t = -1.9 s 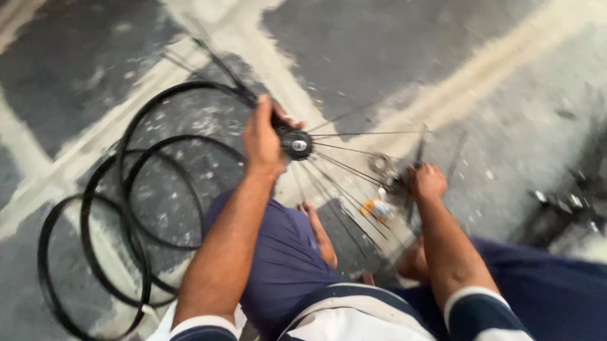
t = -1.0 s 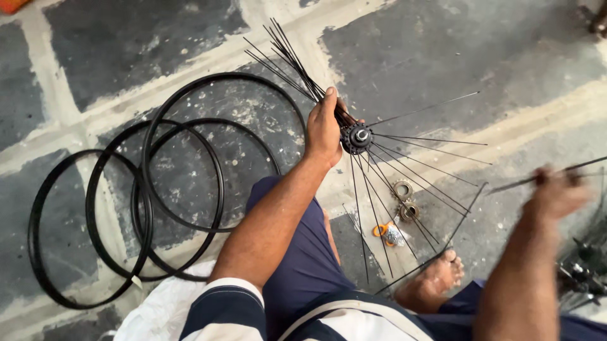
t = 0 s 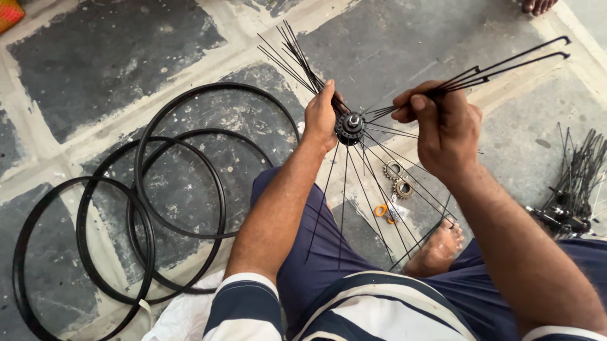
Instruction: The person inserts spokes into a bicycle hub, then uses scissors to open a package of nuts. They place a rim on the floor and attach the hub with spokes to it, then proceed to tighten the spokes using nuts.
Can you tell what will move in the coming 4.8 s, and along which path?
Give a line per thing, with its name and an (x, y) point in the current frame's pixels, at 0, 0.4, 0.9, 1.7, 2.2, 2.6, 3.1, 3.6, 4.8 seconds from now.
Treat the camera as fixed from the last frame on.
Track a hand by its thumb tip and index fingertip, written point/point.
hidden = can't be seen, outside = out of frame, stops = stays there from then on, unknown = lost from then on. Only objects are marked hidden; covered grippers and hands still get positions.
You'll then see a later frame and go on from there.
black bicycle hub with spokes: (350, 127) (350, 126) (351, 126) (352, 128) (350, 127) (351, 130) (351, 132) (349, 132) (335, 122)
bunch of black spokes: (460, 82) (449, 79) (486, 80) (433, 64) (473, 77) (446, 87) (451, 90) hidden hidden
left hand: (328, 82)/(338, 98) (329, 80)/(338, 96) (329, 81)/(339, 97) (330, 82)/(340, 99) (325, 85)/(335, 100) (327, 86)/(336, 101) (327, 87)/(336, 103) (325, 88)/(335, 103) (297, 93)/(309, 104)
right hand: (422, 94)/(419, 95) (411, 91)/(408, 94) (464, 85)/(463, 83) (404, 85)/(409, 81) (437, 90)/(429, 89) (400, 106)/(402, 103) (414, 103)/(411, 100) (396, 106)/(401, 102) (463, 175)/(468, 176)

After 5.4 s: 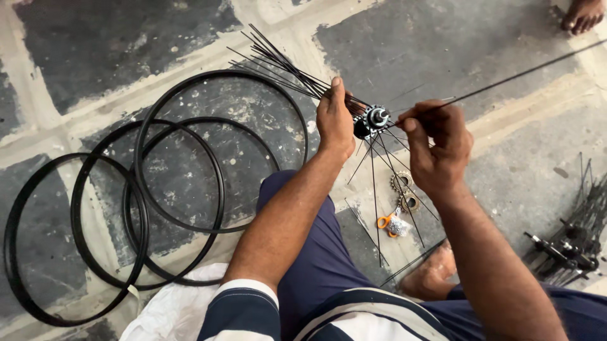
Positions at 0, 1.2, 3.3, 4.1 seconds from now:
black bicycle hub with spokes: (372, 120) (346, 118) (375, 131) (380, 135)
pair of black spokes: (413, 263) (411, 261) (586, 148) (578, 105)
left hand: (334, 80)/(348, 96) (308, 88)/(318, 96) (338, 91)/(350, 102) (358, 91)/(361, 105)
right hand: (410, 117)/(420, 109) (441, 217)/(443, 218) outside outside

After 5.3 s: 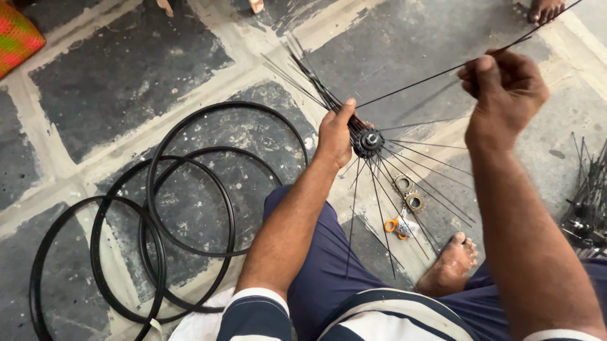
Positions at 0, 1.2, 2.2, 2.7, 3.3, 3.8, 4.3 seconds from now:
black bicycle hub with spokes: (368, 142) (364, 138) (357, 134) (355, 135) (351, 131) (323, 129) (325, 126)
pair of black spokes: (474, 62) (429, 70) (442, 125) (432, 128) hidden hidden hidden
single black spoke: (384, 246) (384, 246) (384, 246) (384, 246) (384, 246) (384, 246) (354, 228)
left hand: (350, 101)/(352, 112) (341, 101)/(344, 112) (330, 99)/(339, 105) (329, 100)/(339, 106) (320, 99)/(332, 104) (284, 111)/(295, 112) (284, 103)/(297, 107)
right hand: (488, 53)/(491, 54) (407, 125)/(401, 115) (406, 131)/(406, 127) (401, 131)/(401, 129) (456, 133)/(466, 122) (377, 236)/(376, 234) (358, 249)/(363, 250)

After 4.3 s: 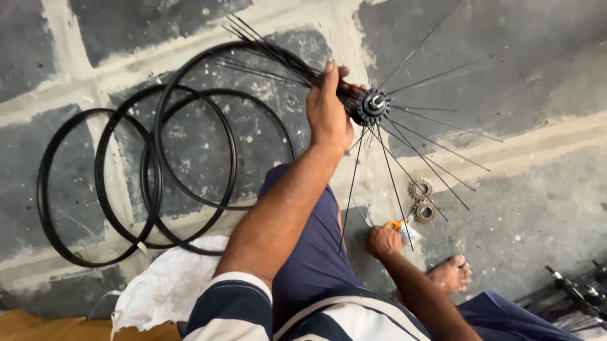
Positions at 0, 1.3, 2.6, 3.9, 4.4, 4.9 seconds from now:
black bicycle hub with spokes: (371, 106) (392, 106) (393, 104) (551, 233) (569, 223) (550, 114)
single black spoke: (372, 227) (578, 335) hidden hidden hidden hidden
left hand: (328, 67)/(343, 74) (351, 65)/(367, 71) (352, 60)/(367, 66) outside outside outside
right hand: (372, 236)/(377, 237) (474, 160)/(506, 162) (453, 169)/(486, 144) (508, 243)/(566, 175) (448, 230)/(507, 166) (545, 234)/(557, 223)

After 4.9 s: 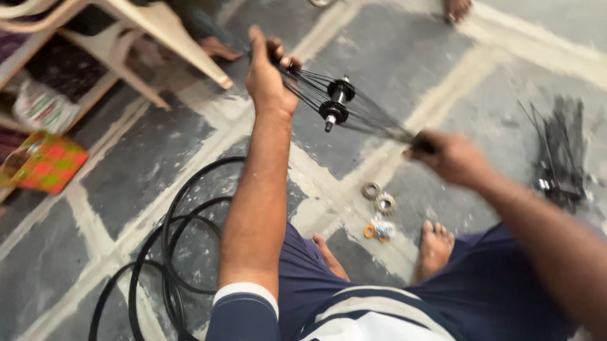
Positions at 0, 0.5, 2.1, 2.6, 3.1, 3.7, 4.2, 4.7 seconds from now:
black bicycle hub with spokes: (337, 102) (453, 230) hidden hidden hidden hidden hidden hidden
metal freewheel sprocket: (371, 190) (371, 190) (371, 190) (371, 190) (371, 190) (371, 190) (334, 177) (363, 201)
metal freewheel sprocket: (385, 204) (385, 204) (385, 204) (385, 204) (385, 204) (385, 204) (342, 183) (360, 204)
left hand: (259, 34)/(277, 49) (416, 169)/(419, 175) (230, 295)/(215, 317) (179, 318)/(178, 310) (116, 281)/(108, 279) (260, 194)/(274, 191) (248, 171)/(239, 170) (251, 165)/(263, 162)
right hand: (406, 158)/(413, 149) (503, 287)/(507, 285) unknown

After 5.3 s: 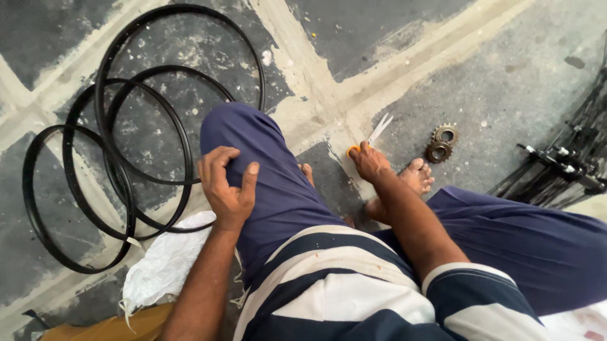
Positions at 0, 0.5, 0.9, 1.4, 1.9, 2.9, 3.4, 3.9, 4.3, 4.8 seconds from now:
orange-handled scissors: (367, 143) (393, 150) (403, 168) (388, 152) (391, 138) (461, 203) (415, 196) (444, 197) (429, 197) (411, 161)
small clear packet of nuts: (357, 139) (353, 121) (350, 106) (330, 113) (62, 223) (370, 116) (376, 139) (424, 109) (391, 127) (361, 121)
left hand: (256, 162)/(237, 152) (247, 166)/(231, 156) (347, 134)/(339, 101) (278, 120)/(294, 111) (23, 235)/(1, 248) (344, 168)/(353, 158) (375, 193)/(375, 185) (366, 180)/(368, 158) (371, 183)/(378, 175) (334, 152)/(334, 147)
right hand: (359, 164)/(353, 155) (397, 157)/(402, 149) (362, 137)/(368, 94) (384, 162)/(391, 150) (378, 144)/(393, 136) (432, 196)/(451, 179) (384, 198)/(396, 173) (405, 195)/(423, 171) (390, 197)/(404, 172) (397, 160)/(409, 140)

